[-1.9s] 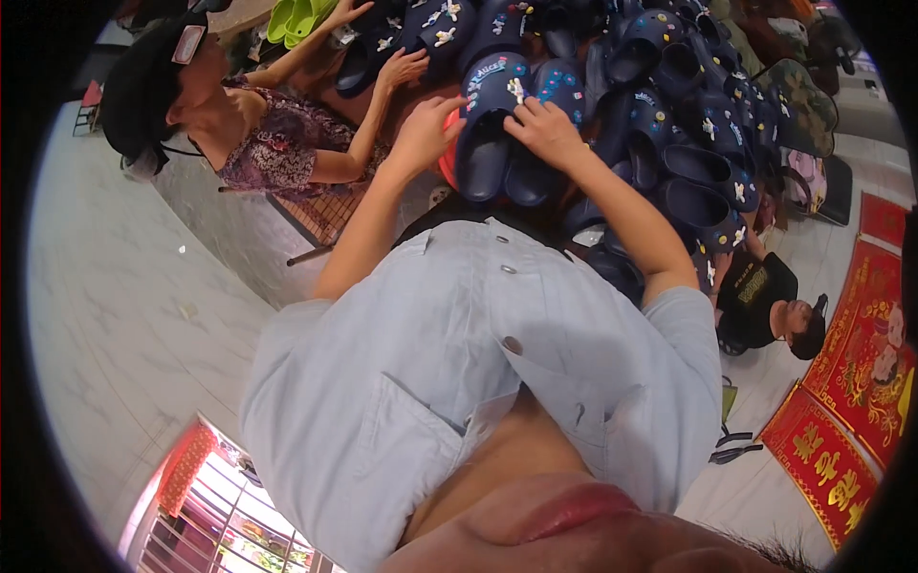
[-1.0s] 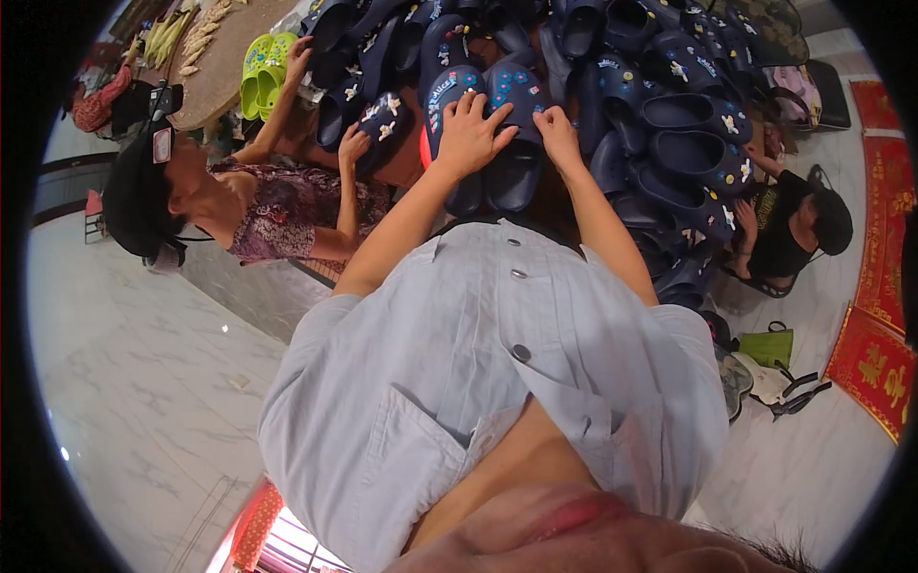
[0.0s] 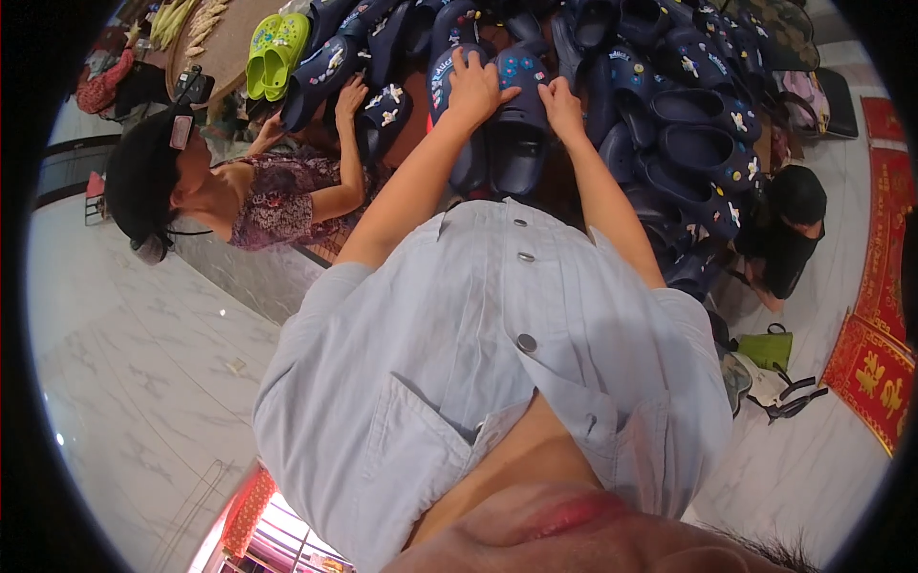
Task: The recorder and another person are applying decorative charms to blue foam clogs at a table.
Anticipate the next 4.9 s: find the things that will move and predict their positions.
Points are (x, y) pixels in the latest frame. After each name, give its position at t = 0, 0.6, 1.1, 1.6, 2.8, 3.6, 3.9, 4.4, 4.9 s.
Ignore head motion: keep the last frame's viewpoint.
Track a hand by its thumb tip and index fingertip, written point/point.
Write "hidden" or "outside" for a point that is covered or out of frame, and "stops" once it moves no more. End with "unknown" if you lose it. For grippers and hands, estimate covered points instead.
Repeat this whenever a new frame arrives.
left hand: (518, 89)/(492, 68) (501, 84)/(489, 79) (455, 52)/(464, 52) (474, 41)/(486, 56) (484, 59)/(485, 67) (532, 178)/(529, 170) (515, 182)/(527, 169) (509, 188)/(523, 167) (468, 159)/(475, 142)
right hand: (538, 87)/(553, 91) (563, 94)/(554, 100) (543, 67)/(555, 76) (537, 76)/(549, 72) (517, 67)/(529, 59) (517, 65)/(528, 65) (528, 68)/(532, 69) (541, 135)/(538, 138) (507, 180)/(501, 162)

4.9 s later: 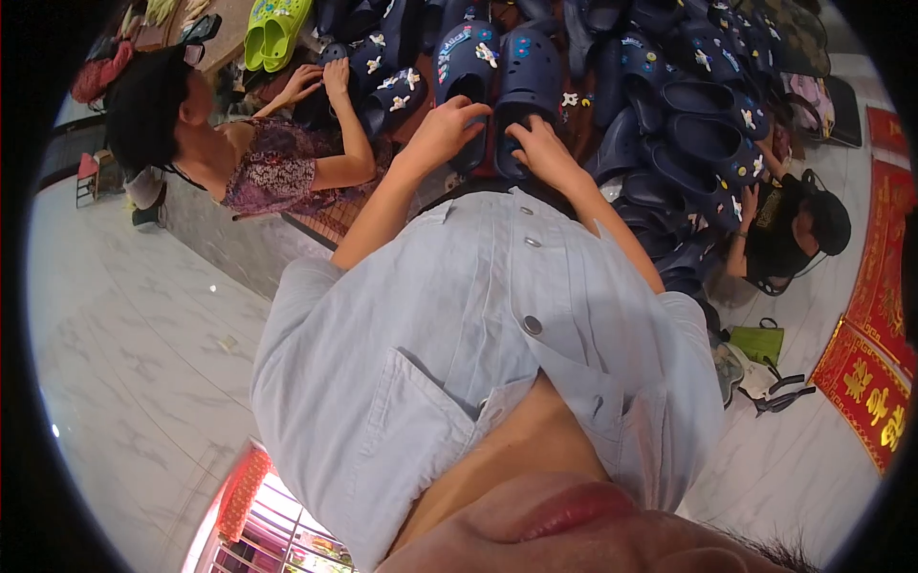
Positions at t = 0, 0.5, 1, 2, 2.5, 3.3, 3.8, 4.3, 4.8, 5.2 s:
left hand: (481, 128)/(489, 112) (511, 129)/(518, 104) (508, 131)/(516, 112) (506, 131)/(513, 113) (508, 128)/(517, 108) (461, 53)/(436, 68) (447, 56)/(440, 63) (463, 52)/(440, 65) (447, 54)/(438, 61) (471, 28)/(464, 39)
right hand: (517, 153)/(512, 135) (516, 46)/(539, 34) (518, 40)/(525, 32) (553, 41)/(553, 35) (591, 85)/(587, 80) (470, 50)/(494, 34) (499, 44)/(498, 38) (482, 49)/(492, 41) (488, 48)/(493, 41) (477, 47)/(473, 27)

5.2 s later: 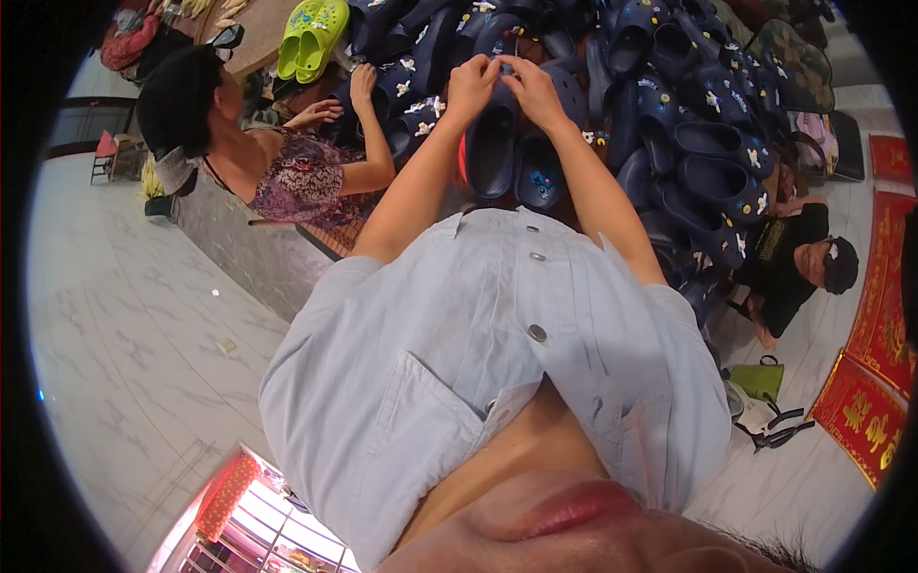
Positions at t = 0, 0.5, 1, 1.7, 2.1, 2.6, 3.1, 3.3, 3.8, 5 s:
blue and white lettering charm: (487, 73) (487, 73) (487, 73) (487, 73) (486, 77) (484, 80) (483, 78) (489, 76) (508, 70) hidden
left hand: (500, 61)/(492, 72) (486, 67)/(475, 72) (482, 93)/(465, 100) (483, 103)/(476, 109) (487, 108)/(479, 98) (490, 99)/(477, 94) (480, 97)/(472, 92) (462, 94)/(462, 97) (503, 63)/(513, 64) (475, 99)/(472, 103)
right hand: (505, 80)/(503, 61) (599, 94)/(601, 98) (600, 132)/(598, 130) (495, 83)/(484, 66) (496, 84)/(488, 69) (489, 85)/(491, 72) (489, 83)/(491, 72) (488, 80)/(490, 68) (518, 78)/(521, 68) (507, 68)/(528, 60)

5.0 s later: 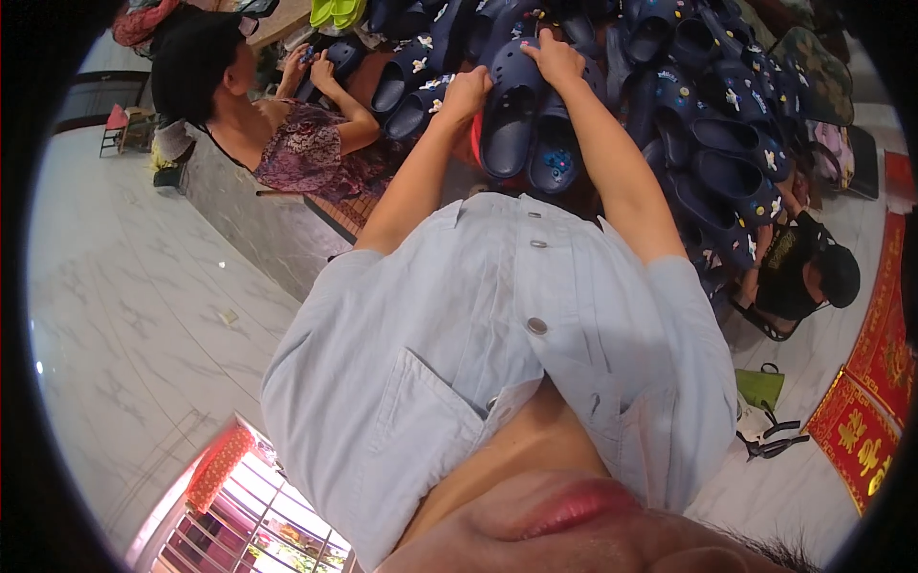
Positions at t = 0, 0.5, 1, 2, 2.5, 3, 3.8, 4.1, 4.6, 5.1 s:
left hand: (488, 76)/(485, 80) (480, 62)/(477, 69) (559, 46)/(561, 41) (520, 37)/(505, 36) (525, 41)/(513, 40) (546, 112)/(533, 75) (551, 113)/(537, 82) (548, 116)/(533, 81) (548, 120)/(542, 83) (540, 121)/(532, 89)
right hand: (523, 47)/(545, 41) (549, 45)/(546, 43) (596, 64)/(592, 61) (614, 98)/(617, 92) (576, 79)/(578, 69) (524, 59)/(513, 49) (542, 54)/(539, 42) (621, 102)/(624, 98) (616, 125)/(622, 115) (587, 122)/(591, 111)

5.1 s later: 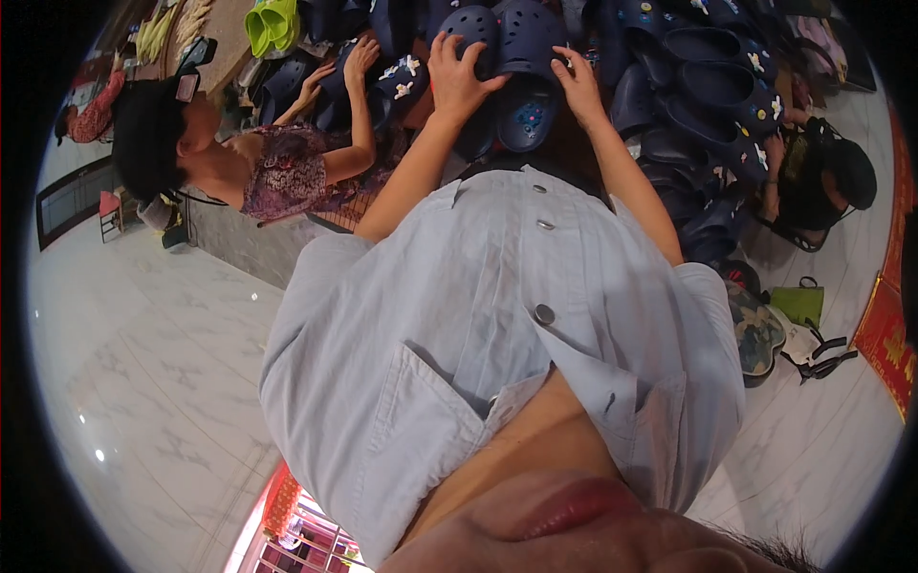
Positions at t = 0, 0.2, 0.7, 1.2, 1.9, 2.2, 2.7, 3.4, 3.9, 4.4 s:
white astronaut charm: hidden hidden hidden hidden hidden hidden hidden hidden (531, 107) (544, 23)
left hand: (504, 77)/(485, 47) (499, 83)/(480, 52) (485, 88)/(476, 56) (486, 96)/(476, 62) (505, 93)/(478, 61) (492, 94)/(476, 62) (496, 86)/(484, 56) unknown
right hand: (553, 64)/(555, 51) (547, 68)/(549, 55) (576, 110)/(580, 102) (566, 88)/(580, 84) (570, 94)/(573, 89) (569, 80)/(573, 78) (522, 133)/(514, 120) (526, 130)/(512, 118) (540, 114)/(541, 103) (551, 21)/(554, 6)

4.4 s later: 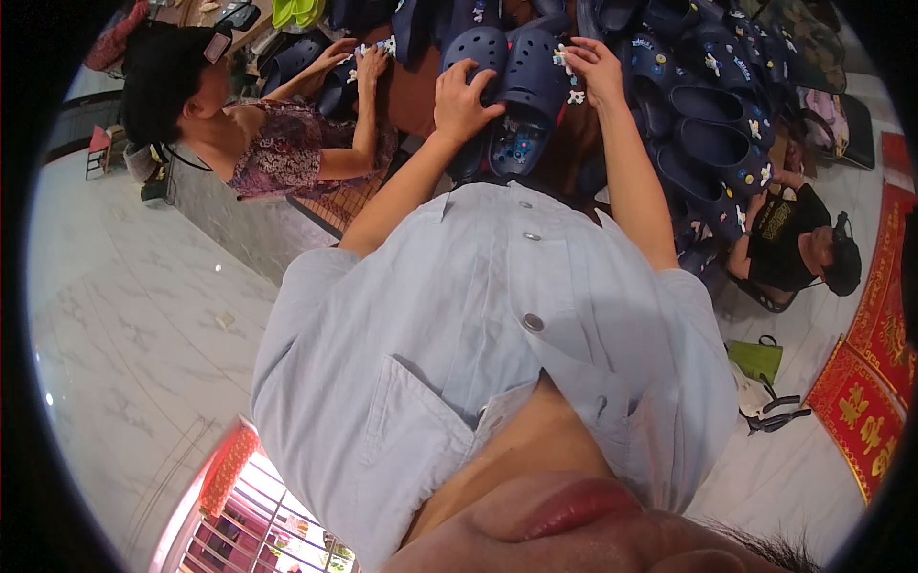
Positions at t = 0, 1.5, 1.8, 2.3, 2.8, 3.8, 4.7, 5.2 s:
white astronaut charm: (559, 57) (538, 50) (530, 52) (544, 44) (540, 49) (548, 50) stops
right hand: (567, 56)/(574, 42) (538, 54)/(540, 43) (527, 56)/(532, 42) (535, 44)/(541, 35) (533, 45)/(544, 34) (515, 149)/(509, 141) (565, 82)/(568, 81) (563, 84)/(570, 84)

